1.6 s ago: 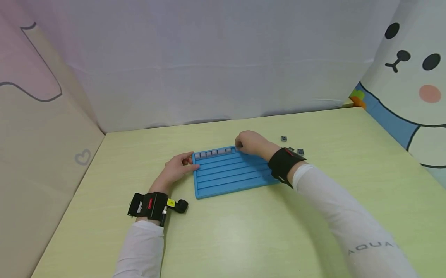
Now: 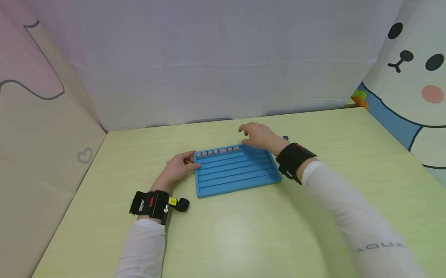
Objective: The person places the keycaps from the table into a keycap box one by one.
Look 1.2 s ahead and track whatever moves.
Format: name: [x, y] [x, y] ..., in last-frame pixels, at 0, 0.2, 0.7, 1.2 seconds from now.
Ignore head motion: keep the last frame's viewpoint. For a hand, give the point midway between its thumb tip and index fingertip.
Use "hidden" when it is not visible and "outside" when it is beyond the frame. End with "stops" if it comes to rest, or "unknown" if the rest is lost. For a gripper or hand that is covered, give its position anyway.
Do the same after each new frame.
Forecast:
right hand: [240, 137] [247, 131] [271, 132] [285, 153]

